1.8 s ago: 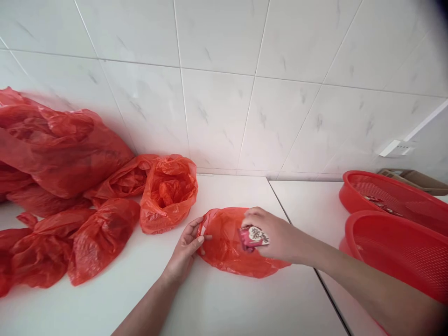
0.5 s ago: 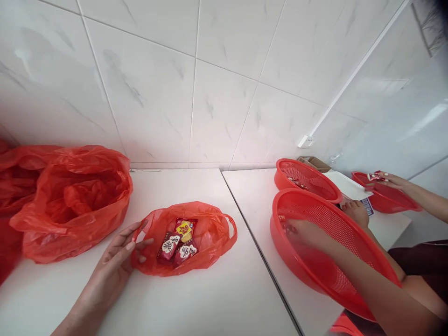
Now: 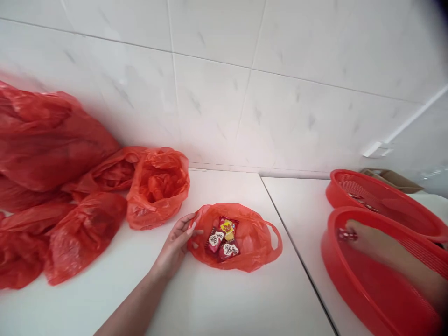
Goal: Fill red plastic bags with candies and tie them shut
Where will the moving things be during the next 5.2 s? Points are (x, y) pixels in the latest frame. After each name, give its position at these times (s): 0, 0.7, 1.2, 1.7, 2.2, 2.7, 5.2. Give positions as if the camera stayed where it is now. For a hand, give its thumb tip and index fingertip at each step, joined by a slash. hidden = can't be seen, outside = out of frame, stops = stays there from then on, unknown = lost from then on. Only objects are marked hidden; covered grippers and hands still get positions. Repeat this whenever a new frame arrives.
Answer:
red plastic bag: (234, 239) (229, 241) (236, 241) (245, 220) (226, 241) (236, 230) hidden
left hand: (194, 228)/(195, 215) (192, 230)/(195, 216) (200, 215)/(201, 204) (201, 182)/(216, 160) (243, 200)/(243, 194) (219, 216)/(231, 219) unknown

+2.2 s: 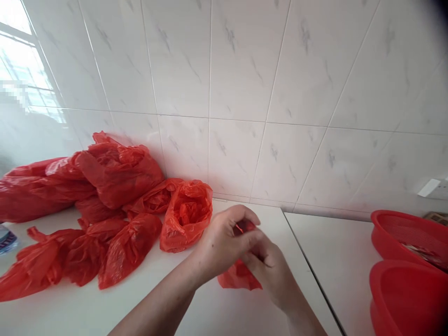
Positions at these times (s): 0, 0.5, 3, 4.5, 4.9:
red plastic bag: (239, 266) (251, 261) hidden (108, 214) (108, 214)
left hand: (254, 229)/(254, 224) (236, 244)/(246, 249) unknown
right hand: (245, 244)/(245, 242) (261, 234)/(254, 253) unknown

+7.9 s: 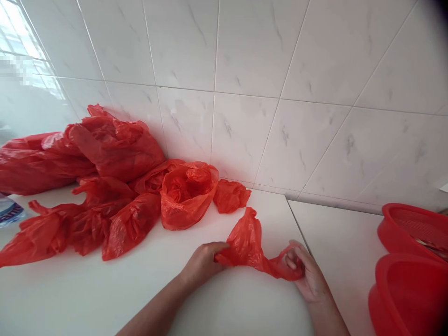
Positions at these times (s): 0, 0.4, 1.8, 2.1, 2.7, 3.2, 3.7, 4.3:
red plastic bag: (251, 247) (244, 239) (249, 254) (250, 255) (250, 257) (247, 256) stops
left hand: (226, 267)/(225, 251) (215, 240)/(216, 246) (213, 219)/(219, 221) (236, 268)/(242, 261) unknown
right hand: (293, 246)/(291, 244) (300, 248)/(301, 241) (263, 248)/(259, 260) unknown

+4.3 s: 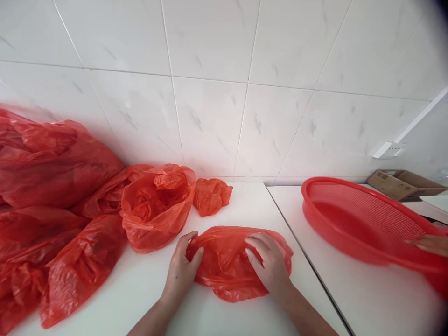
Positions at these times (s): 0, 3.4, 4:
red plastic bag: (237, 261) (240, 268) (246, 277)
bunch of red and white candy packets: hidden (342, 255) (254, 254)
right hand: (251, 250)/(245, 241) (352, 259)/(343, 258) (269, 256)/(252, 256)

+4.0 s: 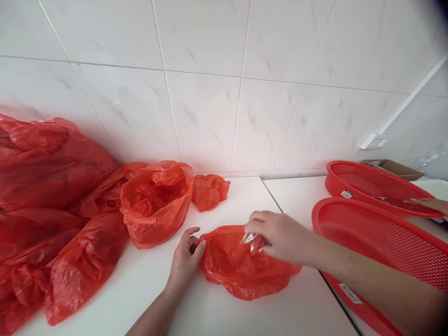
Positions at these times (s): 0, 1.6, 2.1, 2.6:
red plastic bag: (246, 263) hidden (242, 253) (247, 263)
bunch of red and white candy packets: (253, 242) (240, 251) stops
right hand: (268, 240)/(252, 242) (447, 209)/outside (445, 215)/outside (347, 218)/(345, 219)

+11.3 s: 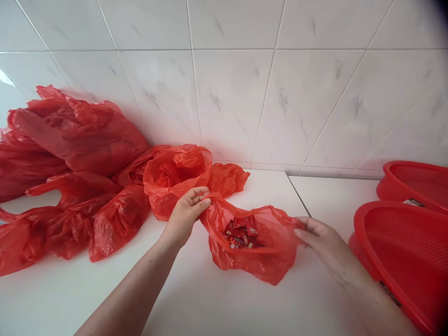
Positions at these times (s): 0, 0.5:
red plastic bag: (251, 243) (256, 207)
left hand: (212, 198)/(209, 190) (207, 156)/(202, 147)
right hand: (294, 226)/(289, 221) (332, 168)/(325, 166)

